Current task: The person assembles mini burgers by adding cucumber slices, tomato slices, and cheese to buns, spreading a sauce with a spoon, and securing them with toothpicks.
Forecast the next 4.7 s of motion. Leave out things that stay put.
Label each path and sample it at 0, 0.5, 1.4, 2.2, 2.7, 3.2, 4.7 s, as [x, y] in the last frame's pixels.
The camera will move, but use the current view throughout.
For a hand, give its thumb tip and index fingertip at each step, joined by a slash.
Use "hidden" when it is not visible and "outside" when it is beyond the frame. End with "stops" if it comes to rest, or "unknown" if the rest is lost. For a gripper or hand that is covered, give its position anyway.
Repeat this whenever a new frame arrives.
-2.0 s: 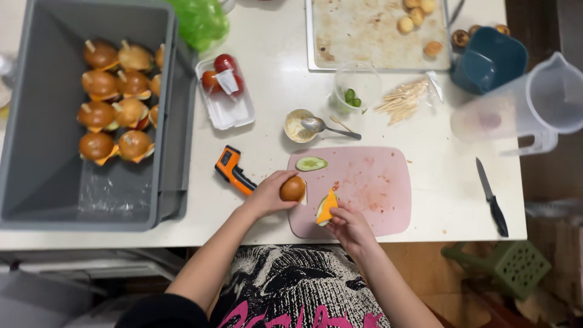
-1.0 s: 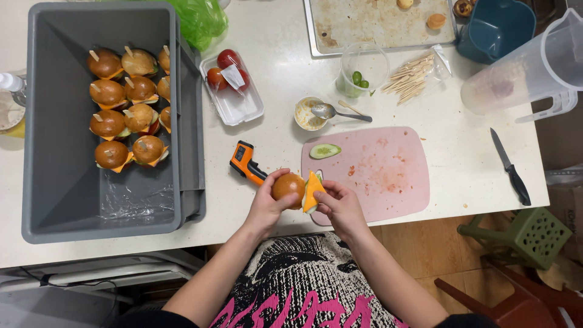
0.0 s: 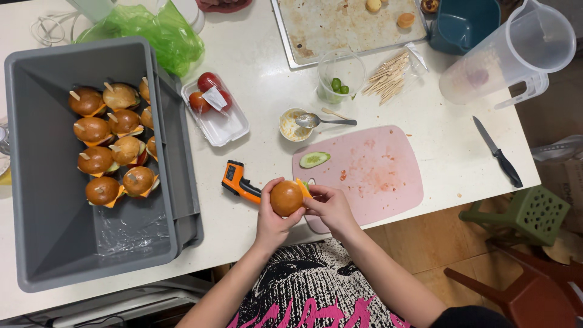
glossy mini burger bun: [286, 198] [283, 193] [274, 182] [288, 186] [316, 175] [350, 171] [321, 172]
cheese slice stacked with cucumber and fillings: [303, 191] [299, 193] [281, 190] [292, 197] [320, 185] [351, 176] [319, 180]
left hand: [303, 208]/[280, 180] [293, 199]/[278, 175] [260, 170]/[268, 160] [280, 166]/[295, 160] [324, 212]/[309, 152] [342, 193]/[349, 151] [281, 171]/[321, 154]
right hand: [305, 198]/[304, 189] [304, 198]/[302, 184] [298, 205]/[301, 163] [298, 221]/[293, 173] [323, 198]/[323, 160] [360, 189]/[361, 155] [352, 120]/[352, 120]

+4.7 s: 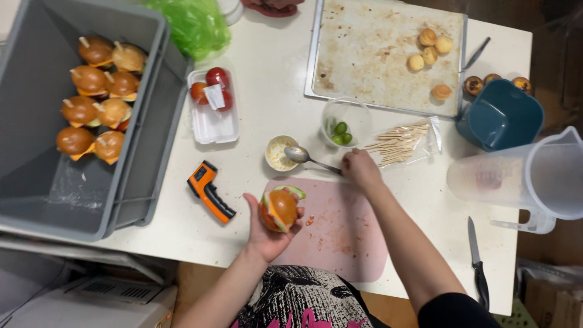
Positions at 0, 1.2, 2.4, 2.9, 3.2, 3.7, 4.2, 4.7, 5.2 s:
glossy mini burger bun: [279, 210] [308, 255] [328, 258] [321, 252] [308, 246] [282, 235] [256, 214] [258, 211] [164, 214]
cheese slice stacked with cucumber and fillings: [273, 216] [300, 260] [322, 261] [316, 256] [304, 250] [277, 238] [247, 220] [253, 225] [163, 235]
flat wooden toothpick: hidden [363, 248] [364, 251] [351, 247] [338, 240] [310, 232] [281, 207] [279, 211] hidden
left hand: [241, 192]/[287, 191] [289, 227]/[315, 229] [310, 227]/[334, 231] [303, 224]/[325, 226] [291, 219]/[312, 221] [265, 209]/[285, 211] [243, 186]/[263, 191] [222, 189]/[253, 189] [152, 219]/[161, 202]
right hand: [345, 164]/[345, 163] [378, 254]/[382, 243] [379, 255]/[368, 257] [362, 249]/[353, 251] [344, 242]/[336, 246] [310, 232]/[305, 238] [293, 217]/[291, 208] [239, 231]/[268, 194] [179, 251]/[183, 196]

